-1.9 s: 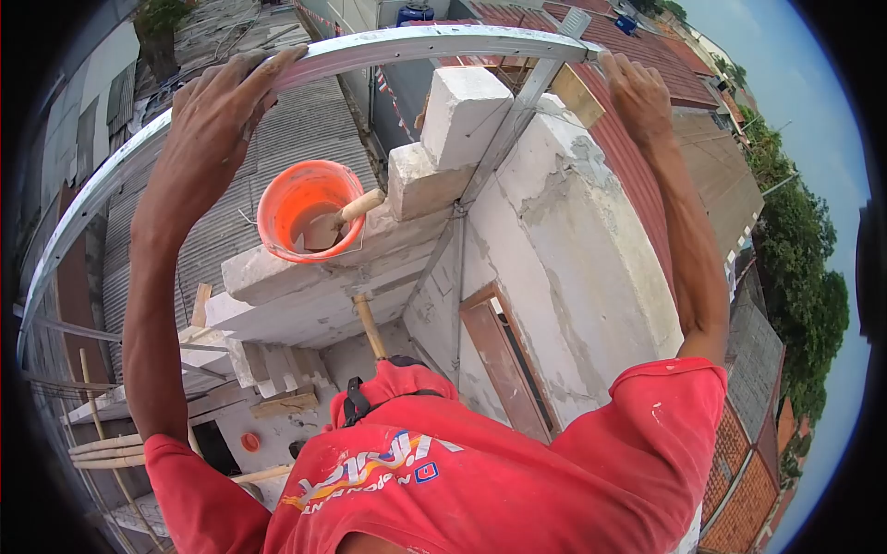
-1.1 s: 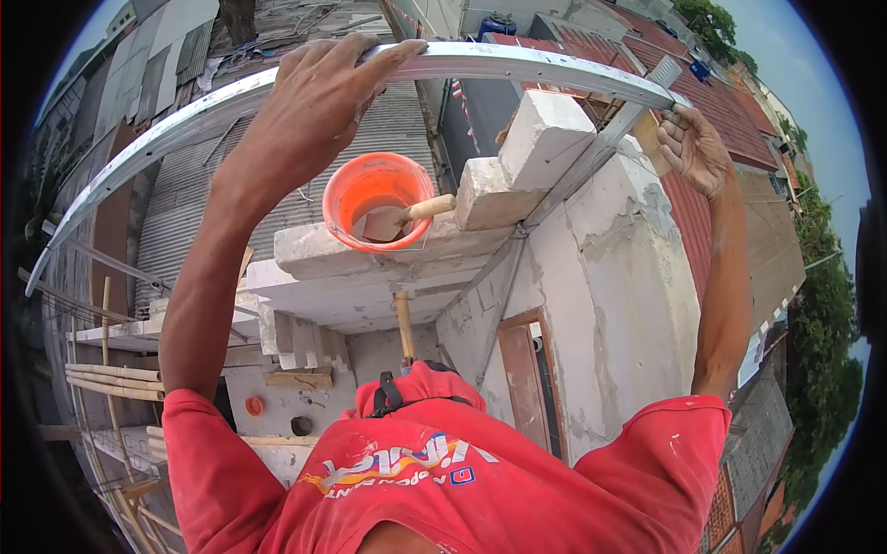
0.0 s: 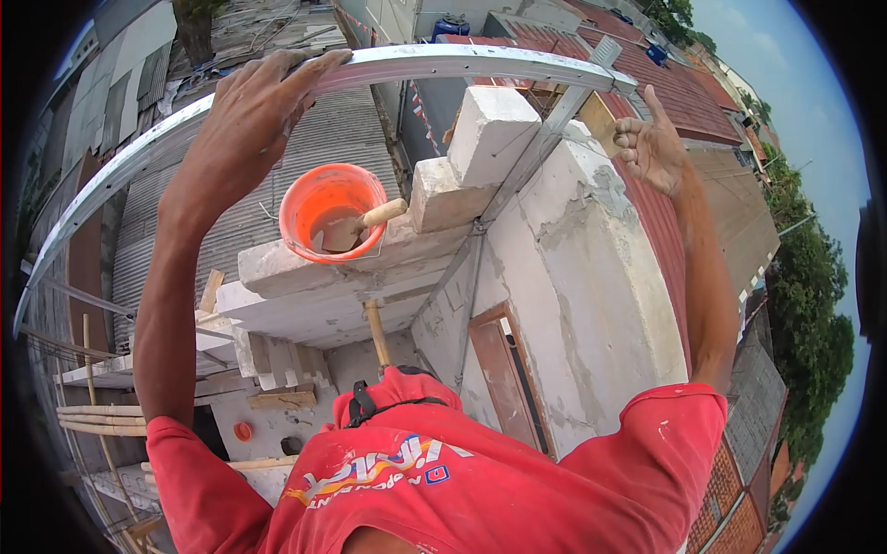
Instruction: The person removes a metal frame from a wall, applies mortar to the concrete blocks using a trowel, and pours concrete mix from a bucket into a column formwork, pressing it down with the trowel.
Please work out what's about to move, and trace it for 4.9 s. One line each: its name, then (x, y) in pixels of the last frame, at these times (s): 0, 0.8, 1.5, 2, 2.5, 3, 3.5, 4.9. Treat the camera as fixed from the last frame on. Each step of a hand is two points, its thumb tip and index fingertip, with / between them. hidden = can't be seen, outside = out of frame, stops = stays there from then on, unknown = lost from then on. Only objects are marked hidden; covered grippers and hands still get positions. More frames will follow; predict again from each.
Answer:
right hand: (645, 94)/(623, 124) (621, 98)/(625, 88) (627, 79)/(611, 99) (624, 94)/(627, 87) (633, 91)/(621, 101) (630, 101)/(635, 96) (622, 86)/(614, 91) (623, 97)/(633, 90)

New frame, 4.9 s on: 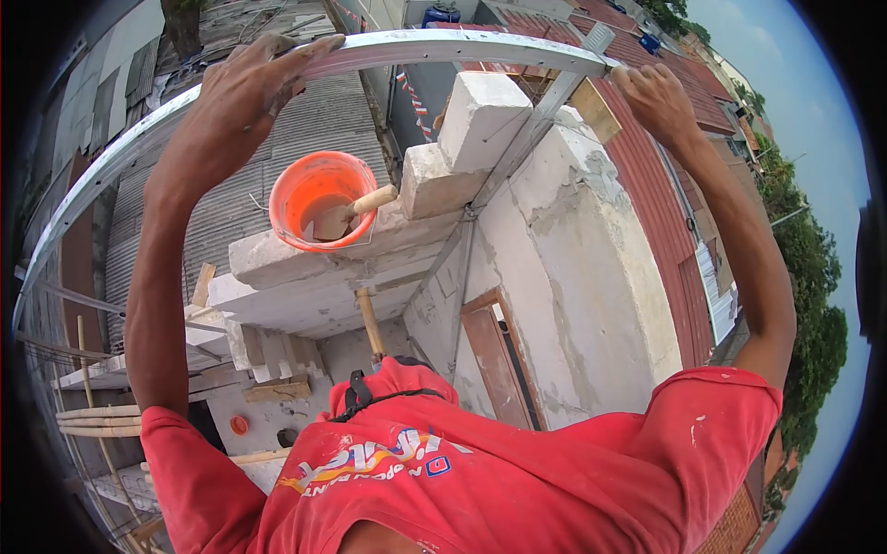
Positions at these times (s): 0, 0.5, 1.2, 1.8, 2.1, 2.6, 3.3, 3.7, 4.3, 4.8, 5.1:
right hand: (616, 83)/(626, 76) (617, 71)/(608, 79) (620, 75)/(600, 81) (629, 84)/(623, 71) (627, 67)/(638, 69) (627, 62)/(628, 72) (636, 87)/(636, 82) (622, 62)/(626, 73) (606, 95)/(598, 110) (609, 91)/(615, 99) (637, 96)/(649, 102)

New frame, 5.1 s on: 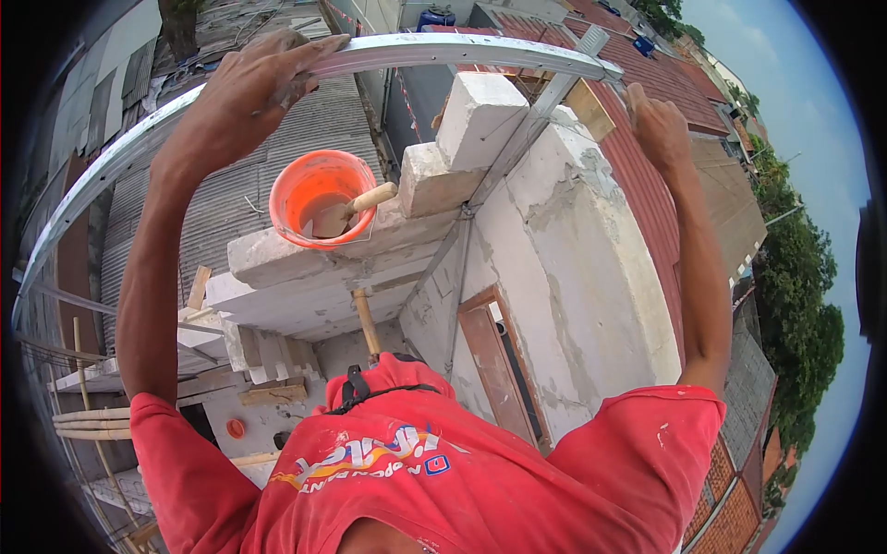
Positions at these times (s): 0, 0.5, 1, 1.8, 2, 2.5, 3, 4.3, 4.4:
long silver metal frame bar: (193, 100) (187, 103) (188, 106) (189, 100) (188, 103) (190, 97) (146, 91) (183, 158) (181, 165)
left hand: (305, 90)/(332, 46) (318, 83)/(330, 31) (319, 87)/(329, 39) (322, 81)/(335, 37) (311, 85)/(319, 40) (323, 80)/(333, 34) (296, 36)/outside (311, 133)/(316, 108) (308, 142)/(312, 118)
right hand: (630, 94)/(641, 100) (636, 77)/(612, 96) (633, 94)/(637, 94) (610, 50)/(617, 73) (624, 81)/(610, 103) (650, 81)/(616, 86) (701, 51)/(632, 35) (607, 148)/(603, 142) (607, 147)/(602, 142)

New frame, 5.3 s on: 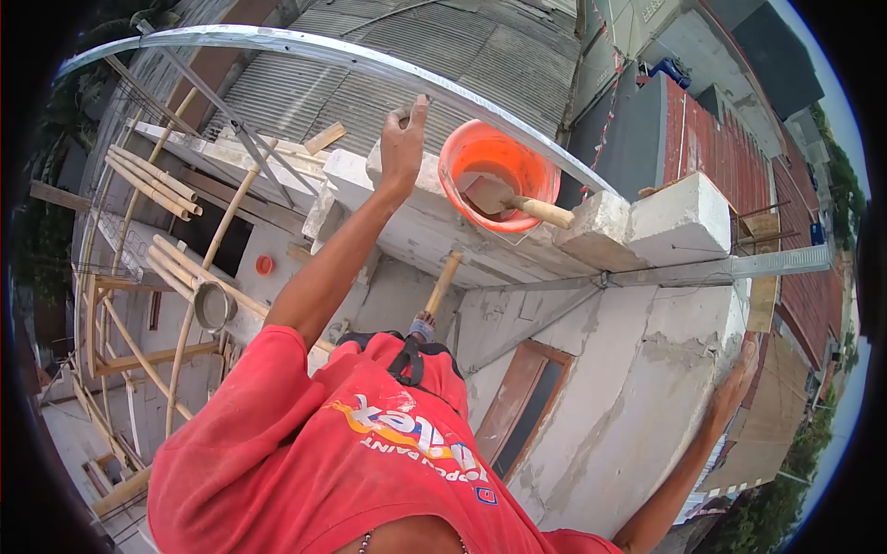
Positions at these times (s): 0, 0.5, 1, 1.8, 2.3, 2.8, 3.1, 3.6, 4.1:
long silver metal frame bar: (326, 51) (300, 38) (374, 53) (289, 77) stops
orange plastic bucket: (499, 175) (499, 175) (499, 175) (499, 175) (497, 174) (513, 202) (516, 219) (639, 101) (745, 127)
wooden-handled trowel: (514, 202) (514, 202) (514, 202) (514, 202) (514, 202) (516, 241) (538, 245) (730, 406) (716, 455)
left hand: (426, 101)/(415, 112) (468, 81)/(464, 94) (454, 91)/(453, 97) (416, 165)/(419, 178) (479, 195)/(474, 196) (474, 231)/(477, 232) (468, 235)/(473, 232) (594, 78)/(588, 80) (742, 89)/(732, 88)

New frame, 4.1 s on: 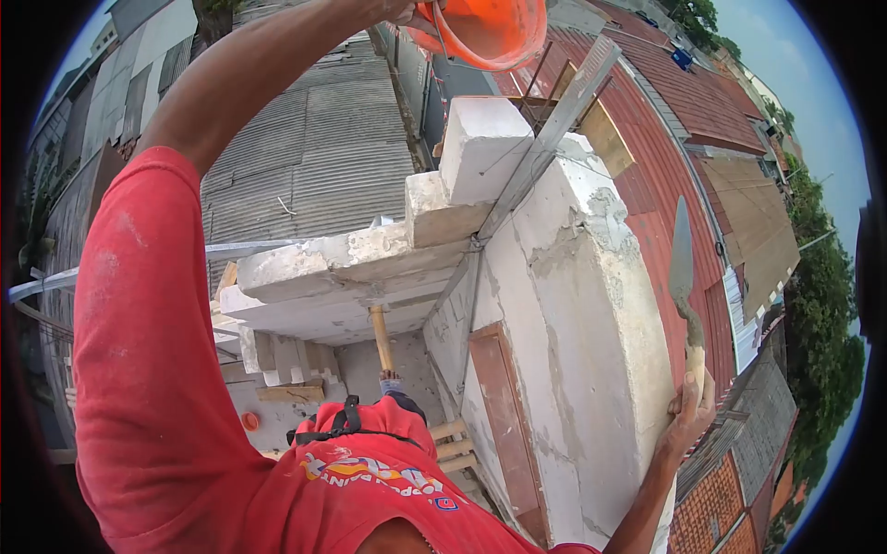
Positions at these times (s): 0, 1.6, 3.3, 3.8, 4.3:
orange plastic bucket: (482, 25) (425, 14) hidden hidden hidden
wooden-handled trowel: (686, 302) (677, 302) hidden hidden (707, 329)
left hand: (440, 1)/(434, 8) outside unknown

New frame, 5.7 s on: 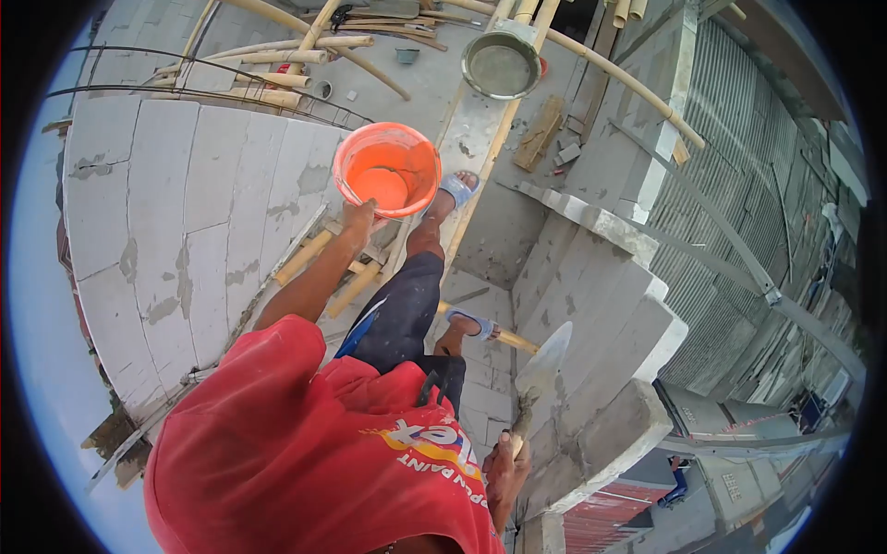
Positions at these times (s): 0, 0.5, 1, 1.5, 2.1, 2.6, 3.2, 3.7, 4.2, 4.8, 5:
orange plastic bucket: (387, 170) (381, 184) (388, 157) (480, 132) stops
wooden-handled trowel: (529, 395) (507, 327) (503, 282) (523, 278) (535, 250) (514, 303) (509, 314) (536, 305) (505, 427) (497, 525) outside
gray mortar bucket: (500, 66) (500, 66) (500, 66) (500, 66) (500, 66) (500, 66) (499, 98) (490, 273) (526, 407) (534, 473) (525, 482)
left hand: (376, 198)/(372, 199) (373, 201)/(372, 206) (384, 158)/(377, 160) (385, 133)/(374, 148) (412, 124)/(407, 134) (479, 58)/(476, 68) (475, 115)/(478, 116) (447, 274)/(451, 261) (481, 404)/(490, 381) (513, 463)/(507, 462) (512, 472)/(505, 470)
right hand: (507, 437)/(504, 443) (496, 363)/(500, 382) (502, 310)/(504, 322) (525, 301)/(524, 311) (534, 268)/(534, 285) (503, 332)/(497, 340) (484, 337)/(489, 348) (520, 338)/(536, 339) (490, 448)/(489, 441) (474, 541)/(460, 532) outside

